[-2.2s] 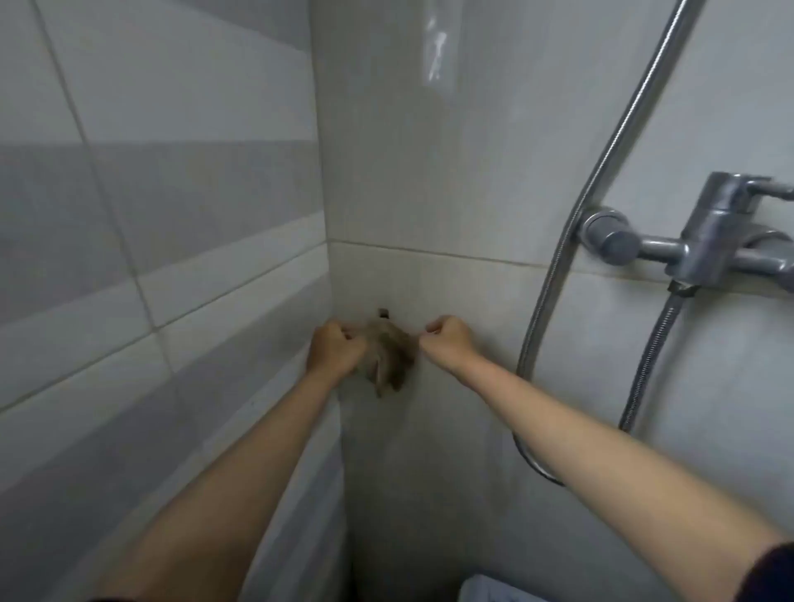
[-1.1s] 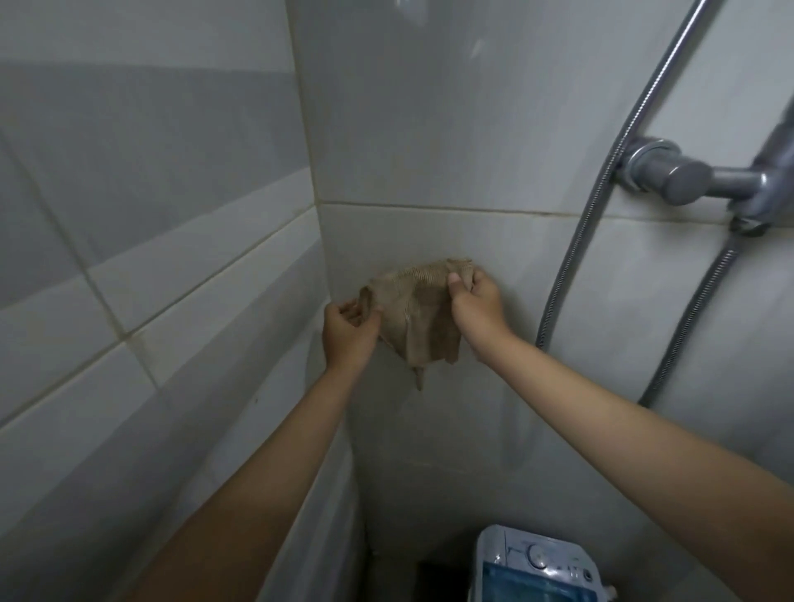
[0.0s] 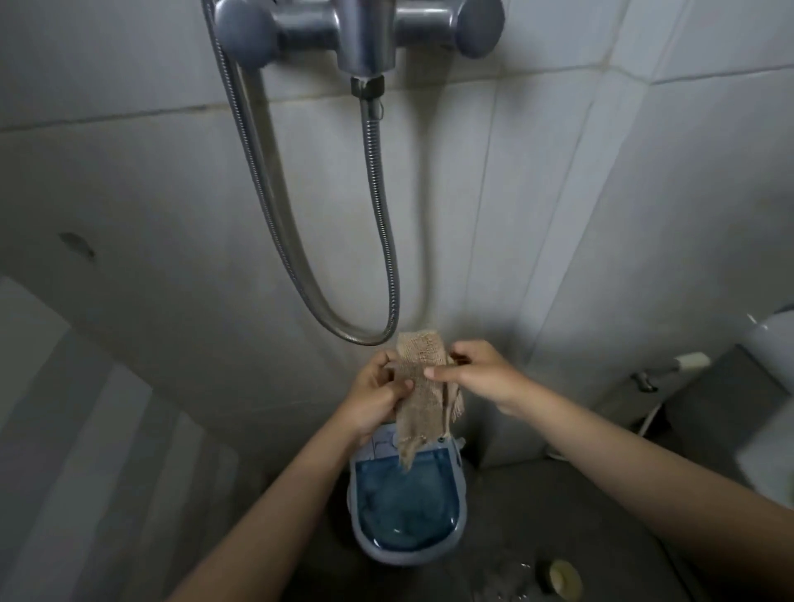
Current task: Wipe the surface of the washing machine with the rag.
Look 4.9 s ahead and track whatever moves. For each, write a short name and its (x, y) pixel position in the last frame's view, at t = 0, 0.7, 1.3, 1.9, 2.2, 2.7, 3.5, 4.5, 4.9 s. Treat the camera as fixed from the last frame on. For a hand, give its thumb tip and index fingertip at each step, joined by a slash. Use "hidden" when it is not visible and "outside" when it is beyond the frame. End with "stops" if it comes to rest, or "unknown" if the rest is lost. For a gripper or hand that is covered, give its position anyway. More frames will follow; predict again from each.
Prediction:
beige rag: (422, 391) (428, 421) (419, 428) (419, 473) (410, 481) (356, 446) (351, 503) (379, 564) (407, 575)
left hand: (411, 383)/(413, 366) (412, 422)/(418, 411) (409, 426)/(404, 403) (410, 474)/(406, 460) (399, 528)/(374, 475) (372, 563)/(354, 491) (374, 557)/(360, 490) (371, 552)/(352, 489) (374, 560)/(352, 494)
right hand: (422, 374)/(427, 368) (434, 420)/(433, 404) (437, 417)/(422, 412) (420, 475)/(415, 468) (404, 485)/(409, 482) (368, 449)/(359, 436) (365, 499)/(353, 492) (391, 562)/(376, 556) (420, 574)/(400, 566)

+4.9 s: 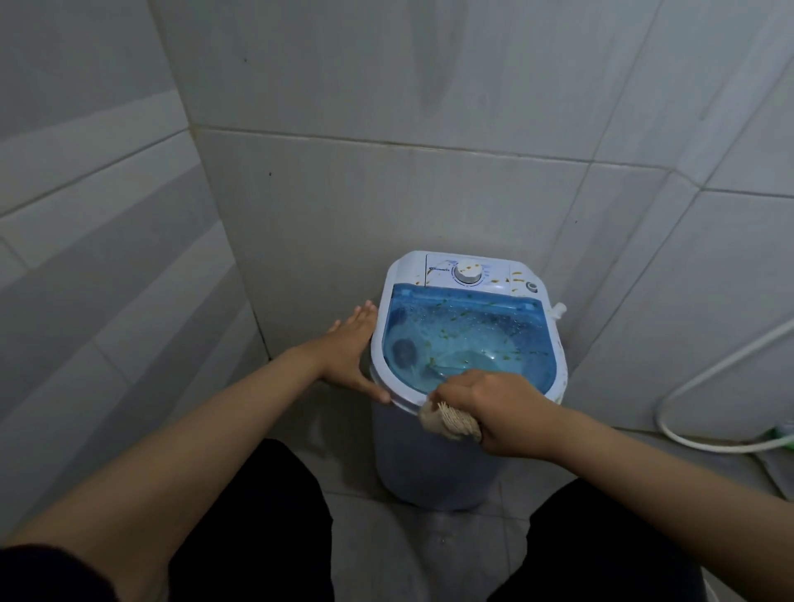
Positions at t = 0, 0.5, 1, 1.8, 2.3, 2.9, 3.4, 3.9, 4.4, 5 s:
beige rag: (450, 421) (499, 426) (573, 289) (555, 315) (574, 365) (496, 423) (538, 363) (522, 259) (515, 287) (509, 245)
left hand: (391, 397)/(381, 303) (425, 400)/(392, 303) (434, 409)/(396, 303) (438, 406)/(398, 301) (437, 409)/(398, 302) (437, 412)/(401, 305) (439, 412)/(401, 305) (435, 410)/(399, 301) stops
right hand: (475, 424)/(440, 404) (526, 427)/(497, 416) (572, 304)/(575, 298) (564, 333)/(558, 319) (577, 382)/(570, 366) (515, 460)/(510, 422) (516, 360)/(529, 364) (530, 273)/(523, 258) (536, 299)/(524, 286) (523, 259)/(512, 251)

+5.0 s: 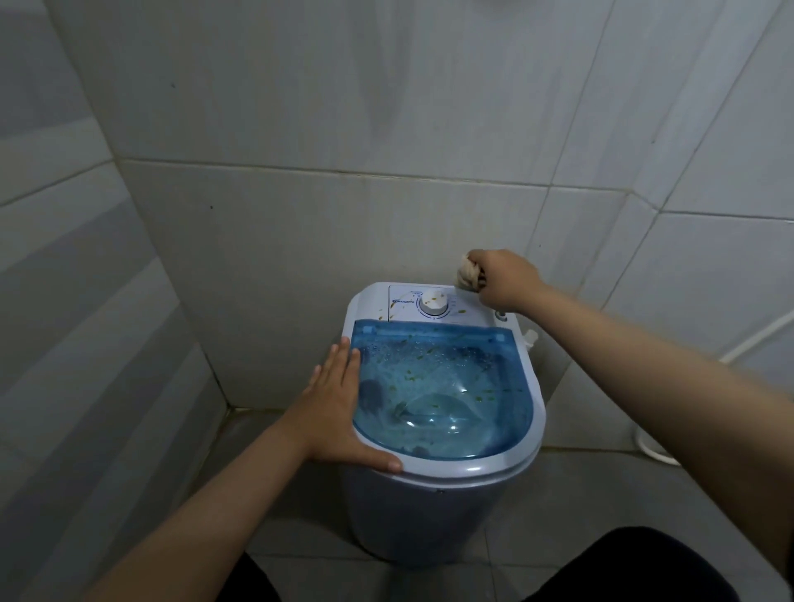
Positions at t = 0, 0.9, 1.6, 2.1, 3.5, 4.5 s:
beige rag: (470, 274) (457, 325) (417, 290) (419, 297) (383, 274) (389, 320)
right hand: (486, 287)/(473, 280) (482, 337)/(474, 333) (434, 299)/(427, 282) (434, 311)/(430, 306) (402, 289)/(392, 285) (415, 321)/(395, 302)

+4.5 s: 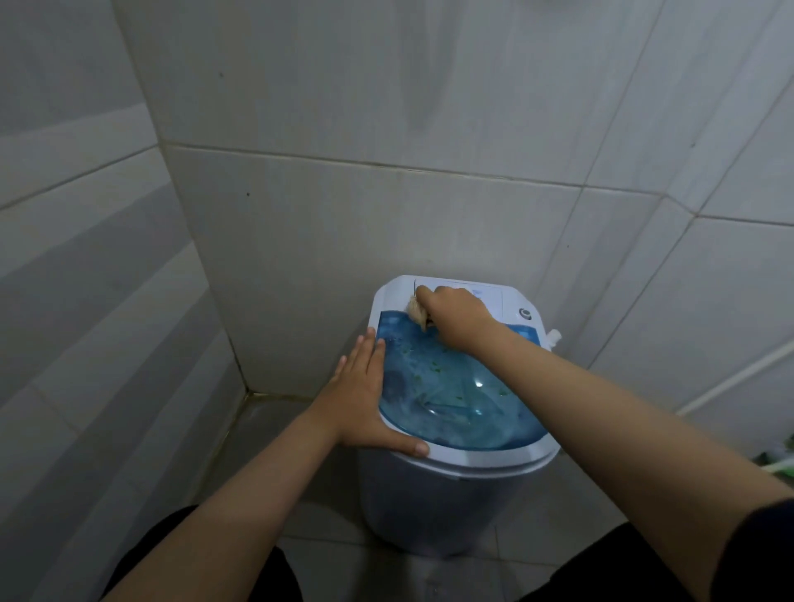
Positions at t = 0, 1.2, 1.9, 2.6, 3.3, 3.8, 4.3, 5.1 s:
beige rag: (419, 312) (435, 282) (470, 275) (516, 335) (535, 422) (497, 303) (497, 343) (485, 326)
right hand: (445, 314)/(426, 294) (450, 280)/(439, 281) (486, 285)/(476, 277) (540, 351)/(524, 335) (553, 438)/(541, 420) (516, 318)/(508, 315) (521, 356)/(508, 343) (509, 335)/(501, 334)

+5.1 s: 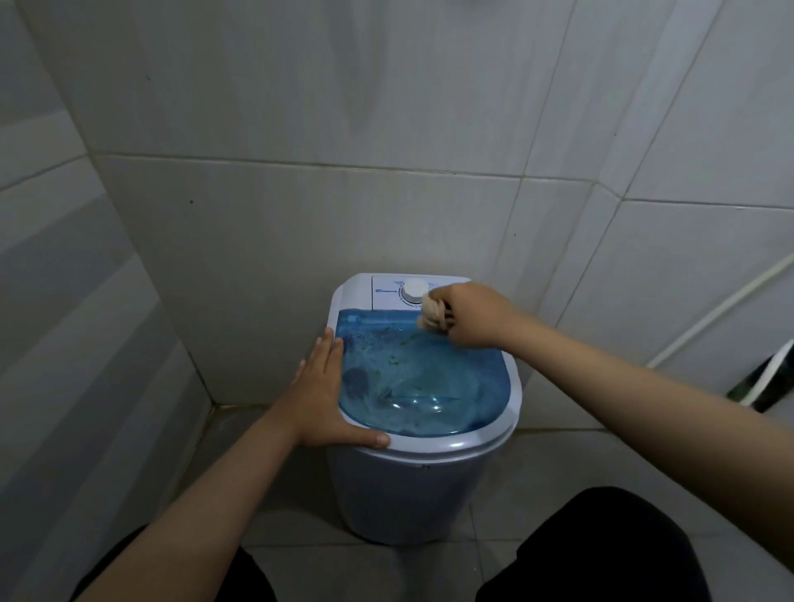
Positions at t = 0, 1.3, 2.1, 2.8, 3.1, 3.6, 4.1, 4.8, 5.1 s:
beige rag: (434, 315) (409, 305) (432, 382) (382, 315) (396, 366) (373, 323) (363, 344) (402, 403) (413, 377)
right hand: (458, 322)/(449, 321) (432, 318)/(418, 307) (463, 386)/(450, 388) (408, 321)/(394, 308) (422, 368)/(399, 354) (401, 328)/(383, 318) (387, 345)/(368, 332) (424, 402)/(395, 393) (436, 382)/(415, 372)

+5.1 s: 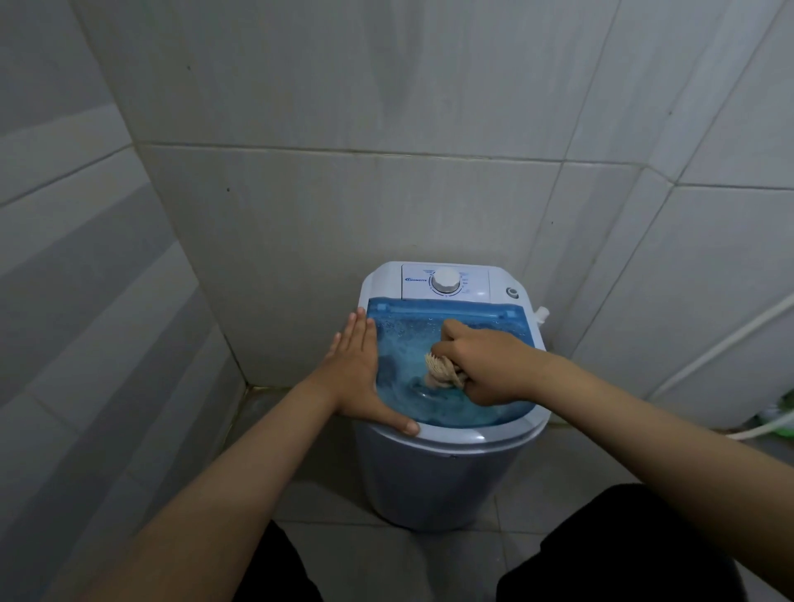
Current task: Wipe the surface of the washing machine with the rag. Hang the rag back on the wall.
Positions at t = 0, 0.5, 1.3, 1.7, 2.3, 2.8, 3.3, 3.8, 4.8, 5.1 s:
beige rag: (444, 370) (442, 365) (498, 358) (445, 359) (434, 360) (401, 367) (423, 347) (447, 369) (484, 304) (464, 268)
left hand: (419, 427)/(371, 312) (418, 430)/(372, 315) (420, 430)/(372, 315) (420, 427)/(373, 314) (422, 431)/(374, 316) (423, 431)/(375, 315) (419, 429)/(373, 316) (420, 430)/(373, 317) (463, 305)/(450, 288) (448, 265)/(447, 250)
right hand: (468, 375)/(446, 365) (444, 383)/(443, 364) (491, 362)/(485, 347) (449, 364)/(446, 349) (441, 368)/(438, 354) (421, 373)/(415, 355) (448, 352)/(427, 334) (476, 375)/(467, 376) (481, 294)/(491, 284) (472, 253)/(473, 259)

